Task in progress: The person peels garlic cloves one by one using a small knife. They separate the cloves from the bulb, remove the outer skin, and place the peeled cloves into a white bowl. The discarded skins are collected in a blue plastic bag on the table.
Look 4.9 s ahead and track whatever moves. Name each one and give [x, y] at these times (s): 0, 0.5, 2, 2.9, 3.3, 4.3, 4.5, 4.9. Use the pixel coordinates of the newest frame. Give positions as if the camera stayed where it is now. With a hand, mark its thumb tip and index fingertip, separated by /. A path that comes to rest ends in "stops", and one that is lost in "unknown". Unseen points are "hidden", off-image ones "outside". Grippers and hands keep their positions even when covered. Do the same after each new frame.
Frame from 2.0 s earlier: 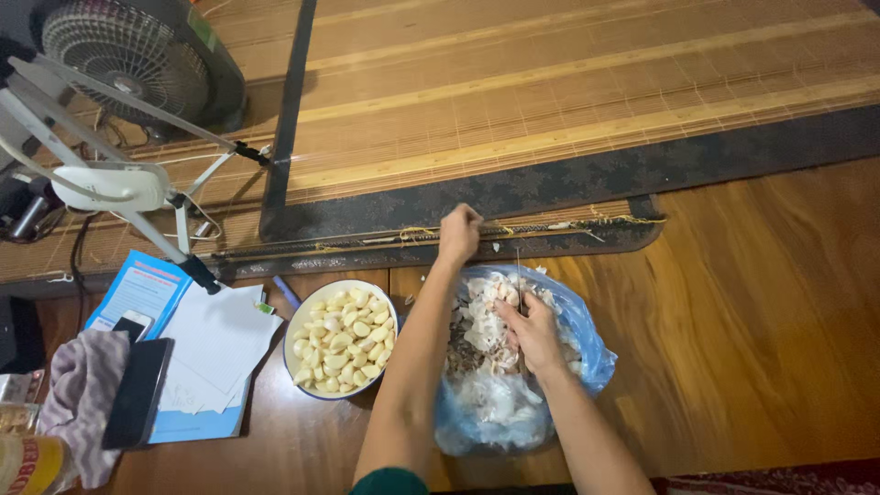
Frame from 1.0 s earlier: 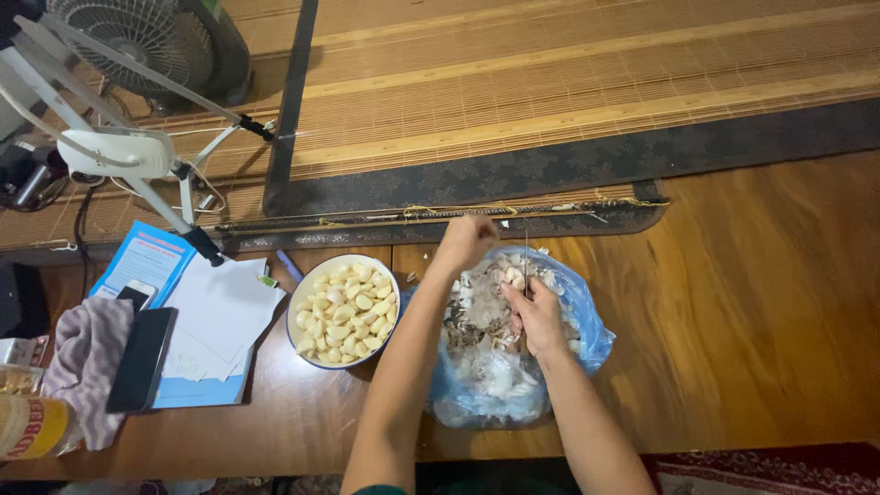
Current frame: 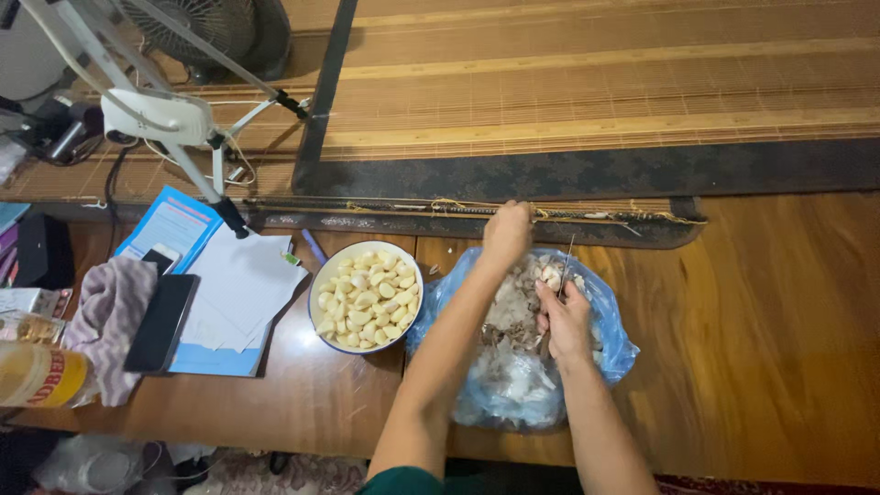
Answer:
small knife: [565, 274] [566, 270] [567, 275] [551, 281] [549, 280] [539, 275] [524, 289] [532, 292]
garlic bulb: [550, 276] [552, 276] [552, 283] [538, 288] [535, 290] [500, 285] [496, 283] [510, 293]
left hand: [523, 224]/[526, 220] [491, 306]/[500, 286] [453, 244]/[454, 243] [447, 247]/[441, 235] [441, 239]/[441, 238] [494, 300]/[497, 268] [494, 298]/[499, 268] [456, 282]/[461, 270]
right hand: [539, 282]/[540, 284] [542, 282]/[543, 286] [542, 285]/[545, 287] [528, 297]/[531, 298] [526, 298]/[528, 297] [522, 293]/[514, 282] [508, 296]/[508, 277] [512, 292]/[515, 301]

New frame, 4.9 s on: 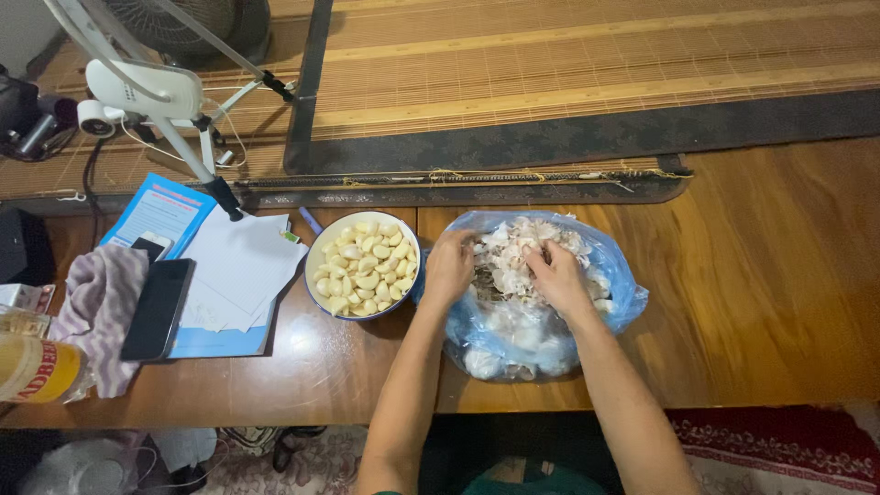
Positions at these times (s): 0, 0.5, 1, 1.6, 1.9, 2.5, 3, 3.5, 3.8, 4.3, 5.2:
small knife: [545, 250] [537, 244] [524, 237] [512, 233] [498, 228] [509, 222] [517, 224] [538, 226] [535, 228] [528, 232] [526, 236]
garlic bulb: [524, 253] [514, 251] [510, 259] [503, 259] [491, 253] [473, 246] [475, 244] [492, 245] [490, 244] [486, 249] [484, 250]
left hand: [469, 247]/[473, 235] [524, 253]/[514, 234] [508, 246]/[513, 251] [495, 244]/[503, 246] [479, 232]/[490, 238] [458, 231]/[475, 238] [464, 232]/[470, 230] [496, 256]/[498, 231] [492, 251]/[499, 233] [504, 256]/[499, 243] [498, 261]/[494, 247]
right hand: [526, 251]/[528, 261] [528, 248]/[528, 244] [523, 249]/[524, 257] [511, 241]/[514, 244] [496, 235]/[497, 238] [497, 227]/[488, 238] [514, 240]/[514, 250] [521, 232]/[519, 253] [514, 235]/[518, 255] [510, 250]/[504, 248] [513, 257]/[511, 260]

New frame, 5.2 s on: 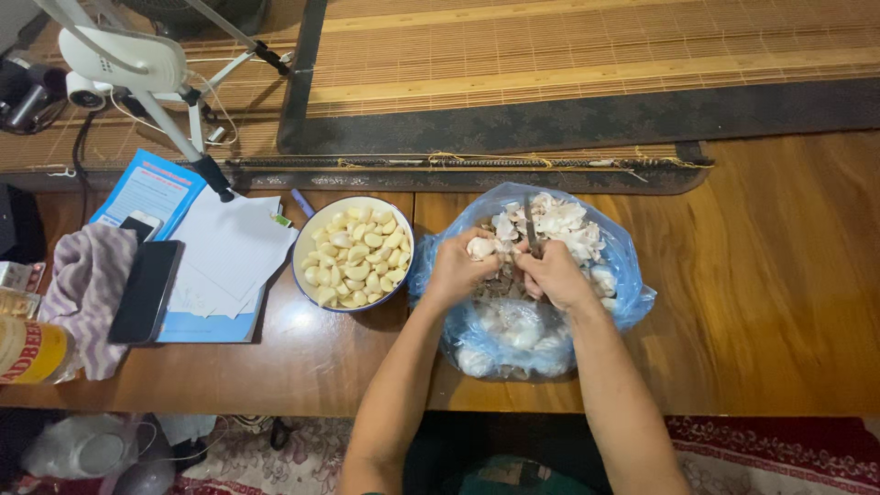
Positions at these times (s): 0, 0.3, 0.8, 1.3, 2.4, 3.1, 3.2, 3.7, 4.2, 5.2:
small knife: [531, 234] [513, 247] [531, 233] [559, 231] [536, 242] [541, 225] [543, 225] [512, 242] stops
garlic bulb: [484, 247] [470, 245] [484, 250] [475, 250] [497, 250] [499, 255] [496, 250] [477, 230] [485, 240] [481, 237]
left hand: [498, 260]/[495, 245] [483, 254]/[477, 237] [503, 260]/[498, 248] [494, 257]/[485, 249] [500, 271]/[502, 237] [500, 266]/[507, 241] [490, 254]/[501, 233] [465, 223]/[473, 210] [496, 244]/[486, 228] [480, 228]/[481, 224]
right hand: [516, 255]/[513, 259] [506, 271]/[499, 270] [509, 249]/[506, 250] [533, 248]/[531, 248] [514, 260]/[513, 238] [521, 260]/[515, 247] [526, 261]/[518, 246] [495, 266]/[493, 257] [501, 256]/[501, 250] [498, 257]/[502, 242]

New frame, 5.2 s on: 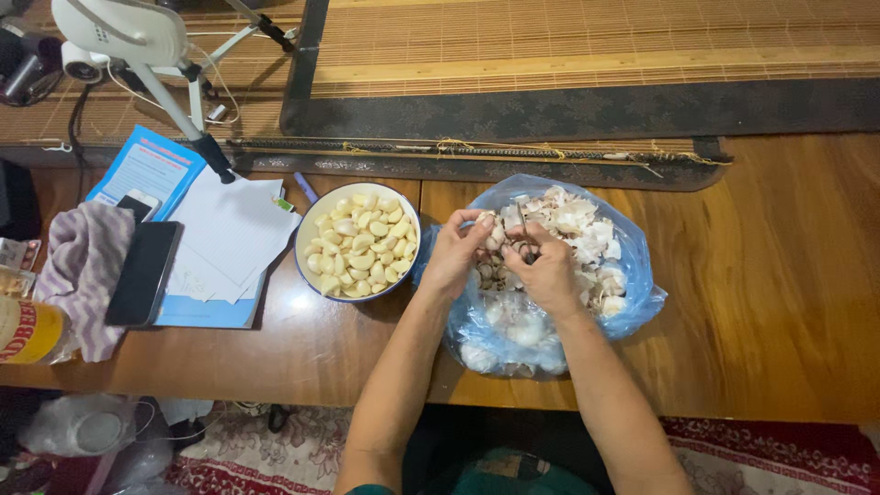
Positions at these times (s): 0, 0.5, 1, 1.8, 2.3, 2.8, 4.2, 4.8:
small knife: [525, 238] [551, 230] [535, 227] [572, 222] [552, 223] [555, 218] [541, 232] [541, 233]
left hand: [488, 220]/[488, 216] [472, 218]/[487, 201] [510, 254]/[507, 219] [472, 219]/[495, 205] [503, 247]/[506, 215] [503, 248]/[512, 223] [483, 222]/[487, 207] [503, 241]/[504, 213]
right hand: [505, 250]/[510, 235] [519, 248]/[518, 243] [513, 242]/[515, 219] [540, 243]/[527, 233] [521, 240]/[523, 216] [527, 251]/[524, 237] [515, 247]/[510, 228] [514, 247]/[514, 225]

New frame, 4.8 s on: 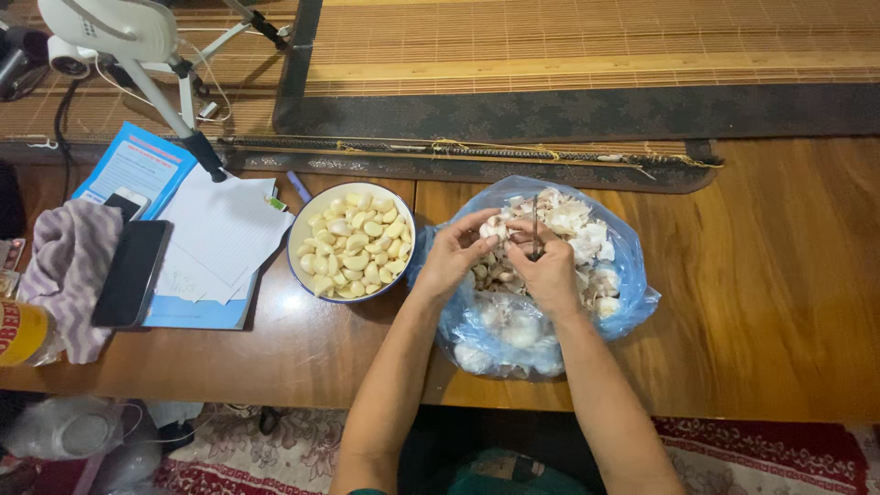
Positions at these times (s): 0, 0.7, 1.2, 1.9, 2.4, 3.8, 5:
small knife: [535, 234] [544, 230] [523, 245] [551, 229] [551, 238] [515, 235] [564, 219]
left hand: [497, 241]/[498, 214] [495, 235]/[492, 211] [509, 247]/[506, 221] [482, 220]/[491, 205] [501, 243]/[499, 227] [487, 249]/[485, 233] [486, 246]/[499, 211]
right hand: [509, 247]/[509, 225] [509, 244]/[514, 222] [507, 248]/[518, 233] [513, 246]/[513, 232] [516, 243]/[517, 235] [507, 252]/[501, 247] [534, 232]/[527, 227]

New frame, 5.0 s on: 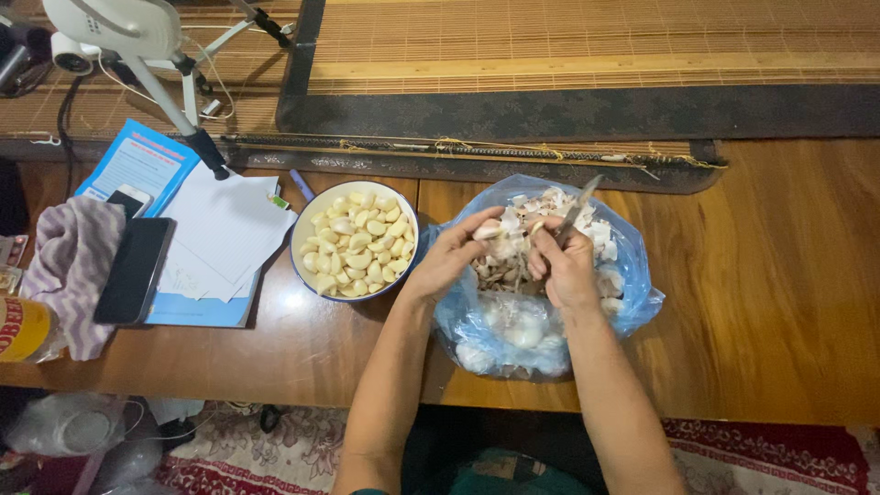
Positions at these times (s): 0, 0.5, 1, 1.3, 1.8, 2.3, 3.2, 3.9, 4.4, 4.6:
small knife: [569, 220] [521, 231] [526, 234] [520, 231] [516, 243] [531, 237] [550, 230] [541, 225] [522, 243] [526, 246]
garlic bulb: [488, 230] [499, 231] [505, 230] [505, 237] [500, 240] [481, 237] [506, 248] [495, 243] stops
left hand: [490, 247]/[503, 212] [493, 245]/[498, 212] [510, 236]/[507, 210] [508, 231]/[507, 228] [498, 228]/[507, 238] [488, 230]/[488, 234] [507, 234]/[513, 249] [498, 232]/[512, 234] [490, 223]/[500, 225] [485, 220]/[490, 230]
right hand: [538, 233]/[532, 228] [501, 250]/[508, 238] [517, 237]/[519, 225] [515, 240]/[520, 243] [511, 248]/[520, 255] [526, 243]/[520, 240] [537, 235]/[530, 255] [535, 222]/[536, 232] [499, 249]/[508, 227] [508, 248]/[511, 232]

